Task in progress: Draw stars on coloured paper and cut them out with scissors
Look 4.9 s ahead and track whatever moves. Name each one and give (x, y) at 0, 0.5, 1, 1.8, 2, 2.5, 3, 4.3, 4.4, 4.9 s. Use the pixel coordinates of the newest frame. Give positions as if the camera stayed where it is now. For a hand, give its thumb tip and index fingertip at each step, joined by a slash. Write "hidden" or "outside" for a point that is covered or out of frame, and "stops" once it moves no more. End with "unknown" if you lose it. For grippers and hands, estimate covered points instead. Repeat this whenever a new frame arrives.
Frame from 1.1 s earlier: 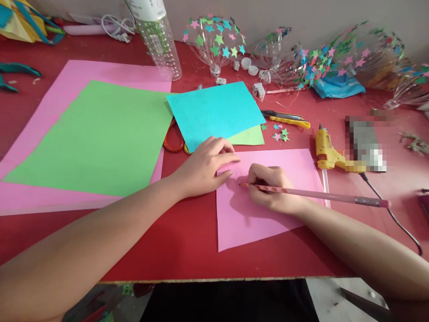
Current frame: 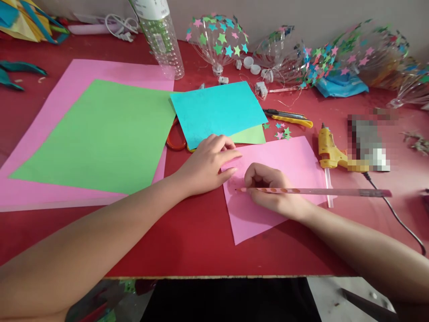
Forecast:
pink pencil: (314, 191) (310, 200) (306, 195) (309, 198) (313, 199) (318, 195) (318, 195) (313, 202) (316, 201) (322, 197)
left hand: (236, 168)/(242, 158) (230, 188)/(246, 165) (229, 187)/(246, 165) (228, 186)/(245, 164) (228, 187)/(245, 164) (231, 189)/(245, 164) (232, 190)/(245, 164) (230, 186)/(246, 165) stops
right hand: (251, 192)/(252, 190) (252, 200)/(253, 201) (250, 202)/(255, 204) (249, 192)/(254, 195) (251, 195)/(256, 197) (254, 199)/(258, 200) (255, 200)/(259, 201) (250, 198)/(256, 199) (252, 197)/(257, 198) (254, 194)/(261, 195)

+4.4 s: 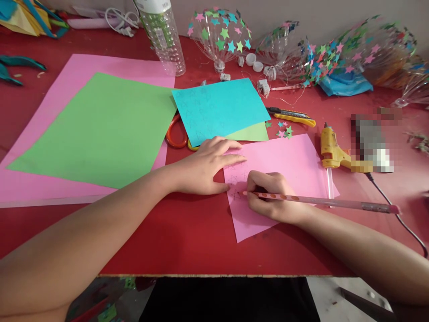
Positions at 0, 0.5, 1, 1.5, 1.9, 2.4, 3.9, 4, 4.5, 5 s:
pink pencil: (318, 201) (324, 196) (322, 210) (318, 216) (301, 170) (319, 179) (317, 178) (319, 179) (325, 178) (327, 175)
right hand: (253, 196)/(258, 198) (255, 193)/(262, 194) (253, 200)/(259, 203) (252, 206)/(257, 209) (256, 170)/(261, 181) (260, 184)/(259, 183) (259, 181)/(266, 183) (259, 180)/(265, 182) (263, 183)/(270, 183) (265, 185)/(272, 186)

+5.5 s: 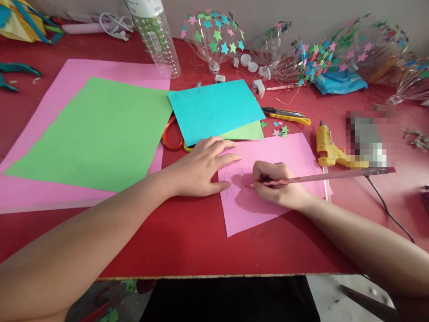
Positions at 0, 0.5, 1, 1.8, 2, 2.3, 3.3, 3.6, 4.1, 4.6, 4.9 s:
pink pencil: (320, 177) (314, 185) (321, 185) (327, 185) (328, 188) (326, 192) (307, 200) (300, 200) (302, 201) (306, 202) (312, 201)
right hand: (260, 185)/(264, 187) (252, 185)/(256, 187) (257, 183)/(263, 186) (261, 183)/(266, 184) (259, 186)/(266, 187) (259, 190)/(264, 192) (250, 204)/(249, 205) (247, 206)/(248, 207) (246, 199)/(247, 201) (248, 198)/(249, 198) (250, 201)/(253, 202)

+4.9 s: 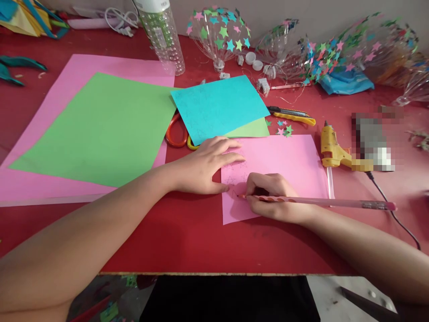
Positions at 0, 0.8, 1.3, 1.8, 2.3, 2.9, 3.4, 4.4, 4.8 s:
pink pencil: (316, 201) (317, 201) (304, 206) (305, 207) (318, 208) (319, 217) (313, 220) (317, 180) (313, 184)
right hand: (253, 200)/(256, 201) (254, 203)/(257, 203) (248, 201)/(248, 203) (247, 201)/(248, 202) (254, 199)/(256, 199) (253, 202)/(255, 205) (254, 207)/(254, 211) (260, 189)/(263, 190) (256, 196)/(262, 197)

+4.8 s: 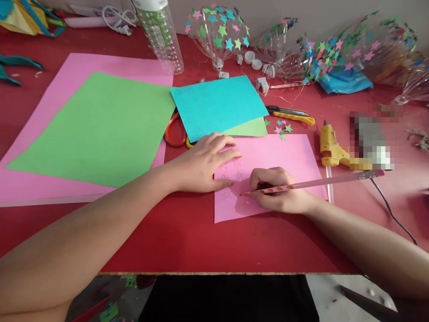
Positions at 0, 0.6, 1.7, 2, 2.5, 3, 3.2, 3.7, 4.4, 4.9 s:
pink pencil: (312, 183) (315, 187) (320, 182) (322, 182) (315, 187) (310, 192) (315, 192) (324, 190) (328, 199) (323, 202)

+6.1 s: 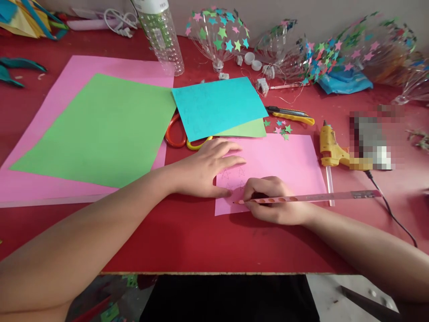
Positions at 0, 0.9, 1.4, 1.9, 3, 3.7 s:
pink pencil: (308, 198) (297, 203) (301, 204) (308, 201) (296, 209) (305, 213)
left hand: (233, 194)/(245, 166) (226, 188)/(245, 166) (227, 189)/(245, 165) (227, 188)/(246, 165) (230, 185)/(246, 166) (229, 185)/(245, 165)
right hand: (250, 204)/(253, 207) (243, 204)/(246, 208) (246, 202)/(248, 205) (252, 209)/(257, 210) (242, 208)/(245, 212) (247, 206)/(252, 210)

